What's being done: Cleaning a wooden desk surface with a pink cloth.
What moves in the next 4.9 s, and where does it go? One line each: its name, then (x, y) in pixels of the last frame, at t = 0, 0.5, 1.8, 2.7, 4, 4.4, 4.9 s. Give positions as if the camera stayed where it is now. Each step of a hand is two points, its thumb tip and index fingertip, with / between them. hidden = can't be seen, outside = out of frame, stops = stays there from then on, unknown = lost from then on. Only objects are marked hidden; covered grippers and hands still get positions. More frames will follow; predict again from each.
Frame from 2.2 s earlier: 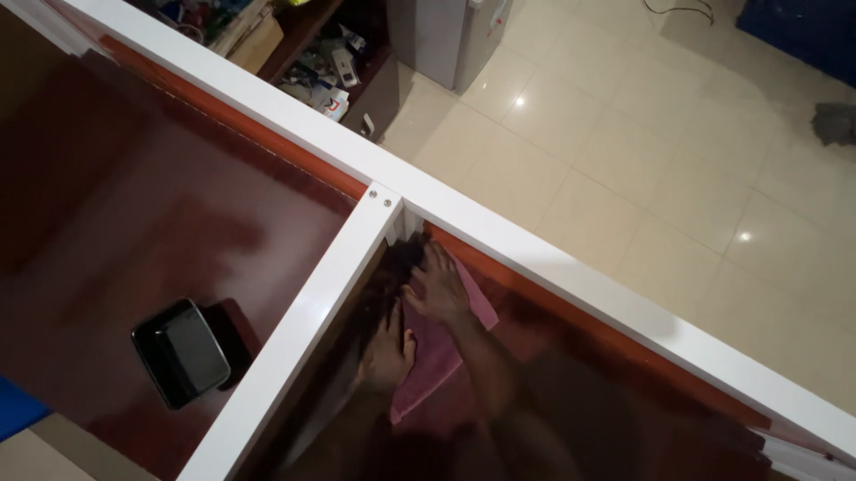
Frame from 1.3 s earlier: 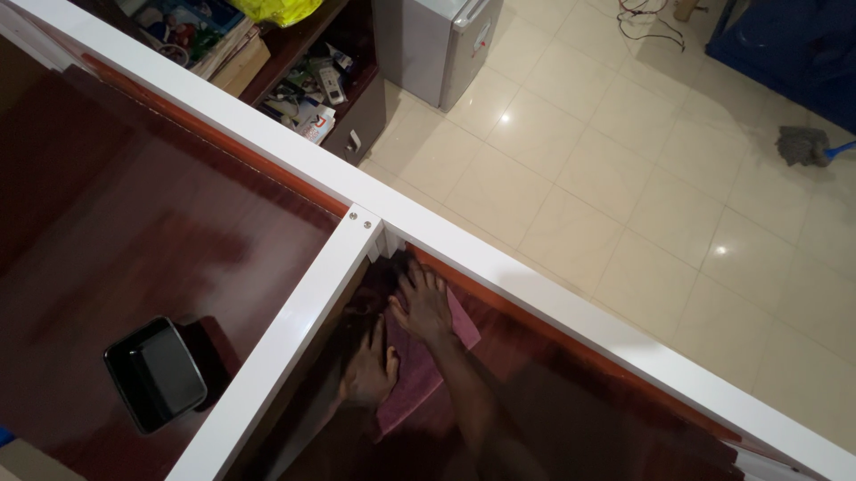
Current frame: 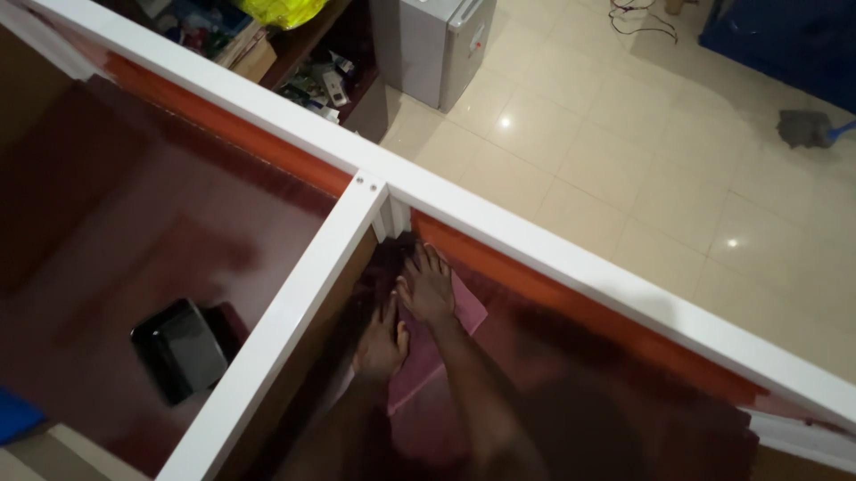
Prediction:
pink cloth: (421, 329) (399, 373) (411, 315) (478, 346) (488, 352) (480, 373) (454, 439)
left hand: (403, 326)/(391, 291) (383, 393)/(375, 358) (455, 288)/(424, 249) (530, 357)/(535, 317) (550, 374)/(559, 339) (517, 391)/(518, 348) (499, 467)/(496, 410)
right hand: (397, 282)/(407, 258) (398, 361)/(413, 328) (479, 399)/(501, 376) (483, 405)/(506, 391) (501, 404)/(535, 384) (501, 411)/(521, 393) (488, 466)/(511, 447)

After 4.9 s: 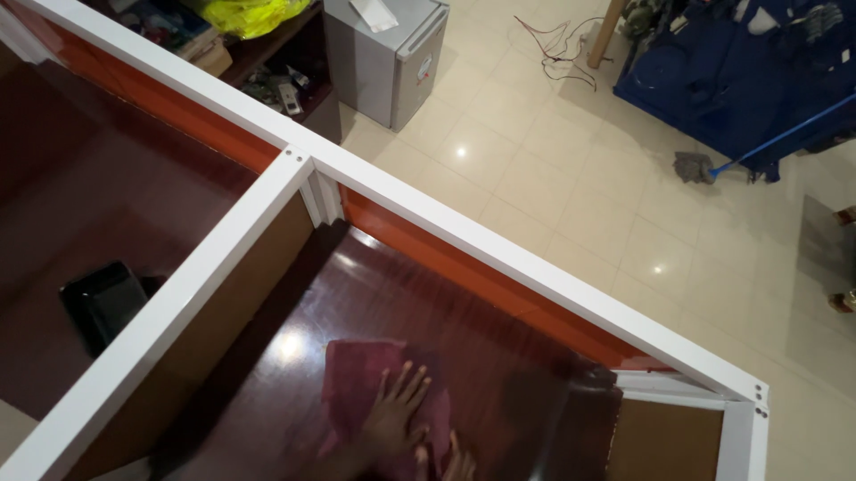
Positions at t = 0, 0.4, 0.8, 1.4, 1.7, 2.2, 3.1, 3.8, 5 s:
pink cloth: (385, 404) (428, 379) (448, 358) (451, 352) (432, 337) (357, 316) (301, 398) (295, 376) outside
left hand: (426, 430)/(426, 377) (455, 378)/(465, 356) (467, 353)/(465, 311) (462, 352)/(458, 315) (429, 324)/(423, 289) (345, 302)/(333, 267) (287, 441)/(266, 405) (272, 420)/(272, 415) (332, 447)/(335, 435)
right hand: (422, 438)/(445, 422) (461, 353)/(485, 340) (476, 329)/(509, 316) (480, 324)/(511, 312) (447, 307)/(485, 292) (356, 283)/(382, 252) (262, 396)/(265, 369) (285, 419)/(310, 385) outside

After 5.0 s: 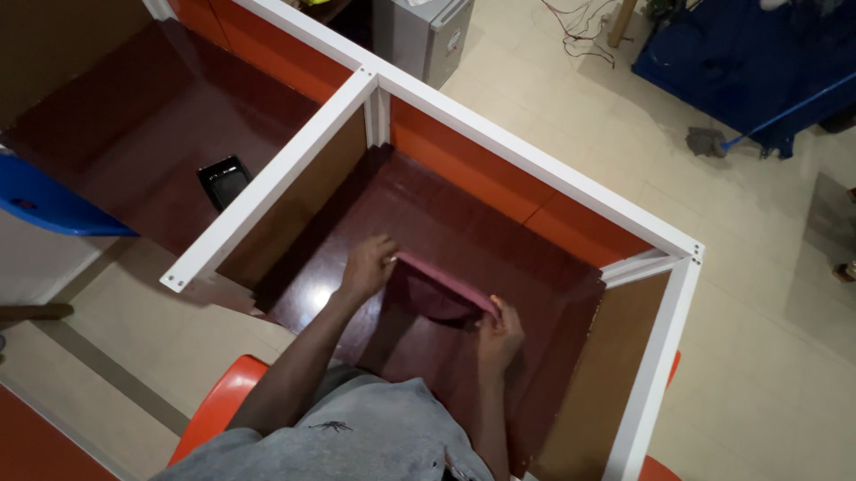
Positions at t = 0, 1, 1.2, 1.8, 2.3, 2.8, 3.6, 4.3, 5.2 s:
pink cloth: (441, 290) (479, 277) (470, 250) (433, 319) (434, 321) (434, 325) (437, 334) (458, 316) (451, 289)
left hand: (394, 260)/(396, 251) (424, 229)/(424, 227) (405, 239)/(420, 226) (391, 334)/(390, 314) (387, 331)/(386, 316) (384, 316)/(381, 295) (392, 320)/(389, 321) (426, 286)/(428, 284) (398, 311)/(407, 315)
right hand: (489, 311)/(494, 295) (530, 282)/(534, 275) (516, 307)/(521, 301) (461, 343)/(472, 329) (465, 351)/(488, 333) (474, 351)/(484, 343) (498, 369)/(503, 363) (502, 321)/(503, 319) (523, 314)/(523, 311)

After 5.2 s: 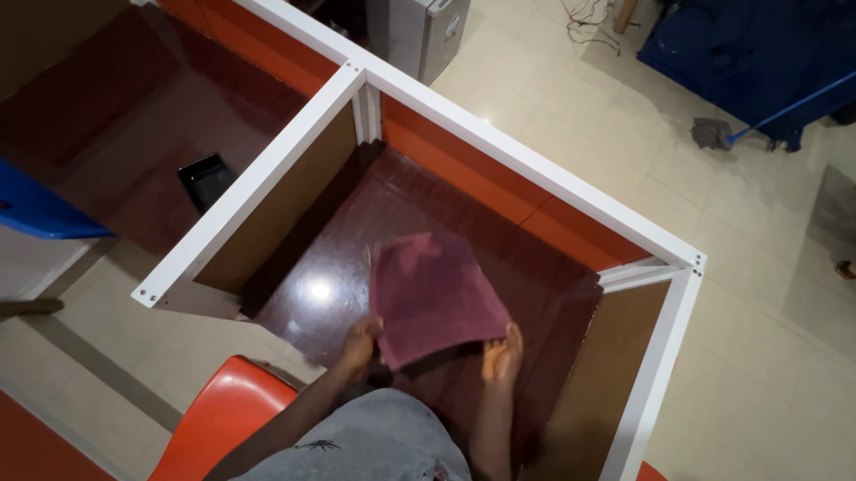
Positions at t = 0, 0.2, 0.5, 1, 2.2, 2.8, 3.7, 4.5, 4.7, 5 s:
pink cloth: (436, 299) (425, 333) (421, 338) (407, 340) (358, 310) (303, 309) (380, 368) stops
left hand: (380, 324)/(390, 327) (376, 367)/(378, 370) (405, 357)/(404, 339) (406, 379)/(394, 326) (365, 281)/(347, 249) (288, 283)/(273, 264) (407, 366)/(405, 332) (378, 366)/(363, 333) (379, 387)/(364, 352) (377, 392)/(359, 357)
right hand: (510, 325)/(511, 321) (501, 361)/(506, 360) (487, 353)/(498, 347) (412, 368)/(434, 334) (422, 363)/(438, 345) (414, 382)/(435, 351) (419, 390)/(435, 359) (414, 363)/(440, 341) (388, 360)/(400, 333) (379, 372)/(388, 339)

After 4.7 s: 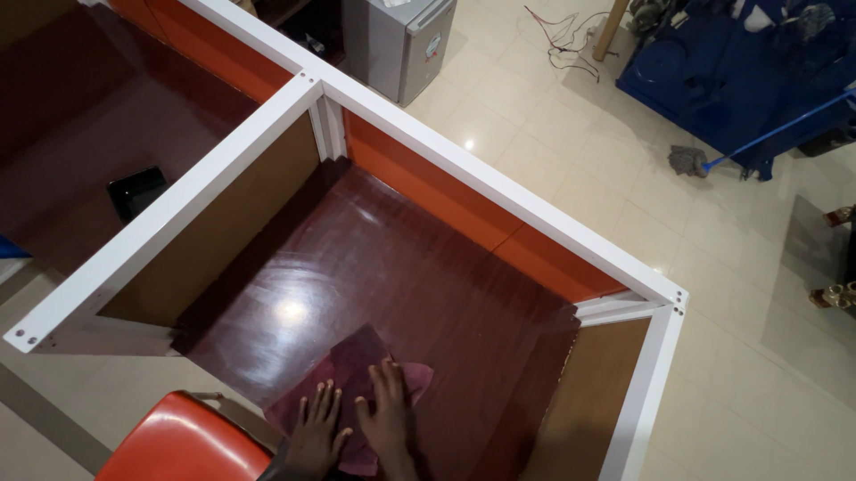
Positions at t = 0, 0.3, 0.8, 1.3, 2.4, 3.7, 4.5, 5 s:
left hand: (351, 426)/(336, 386) (349, 431)/(330, 392) (344, 427)/(326, 387) (331, 402)/(330, 395) (319, 368)/(315, 367) (273, 395)/(261, 382) (338, 419)/(326, 381) (350, 412)/(347, 395)
right hand: (362, 397)/(376, 366) (352, 408)/(363, 371) (357, 413)/(369, 376) (361, 414)/(371, 376) (348, 412)/(367, 365) (345, 412)/(366, 369) (355, 413)/(372, 370) (362, 413)/(377, 373)

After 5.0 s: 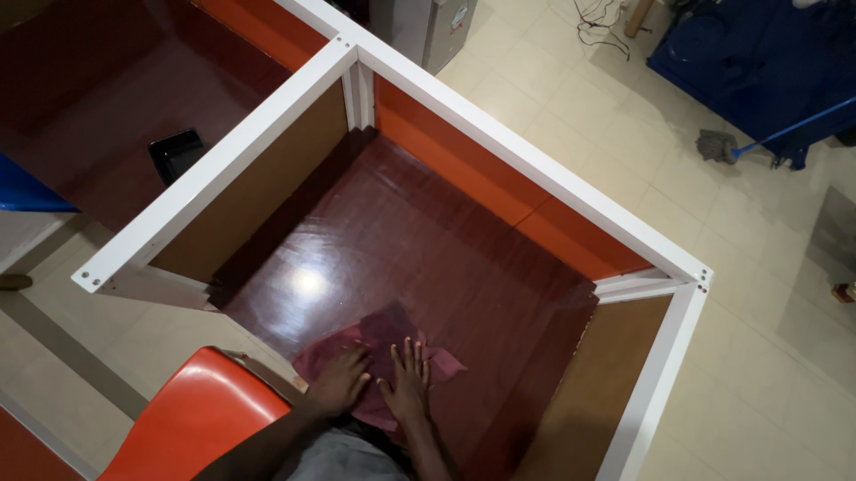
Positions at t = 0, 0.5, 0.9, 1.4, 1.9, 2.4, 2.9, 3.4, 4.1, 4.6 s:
pink cloth: (374, 363) (327, 326) (276, 294) (354, 334) (425, 392) (477, 391) (408, 390) (400, 371) (437, 417) (385, 379)
left hand: (368, 377)/(365, 362) (329, 318)/(317, 285) (277, 287)/(252, 255) (379, 361)/(376, 342) (410, 427)/(427, 409) (405, 417)/(420, 392) (408, 386)/(405, 345) (412, 396)/(411, 351) (433, 389)/(445, 377) (346, 349)/(356, 342)
right hand: (378, 379)/(395, 343) (382, 352)/(398, 334) (342, 332)/(356, 311) (375, 343)/(389, 324) (421, 369)/(432, 350) (502, 360)/(516, 347) (388, 352)/(406, 327) (412, 350)/(427, 327) (453, 399)/(457, 392) (406, 396)/(411, 386)

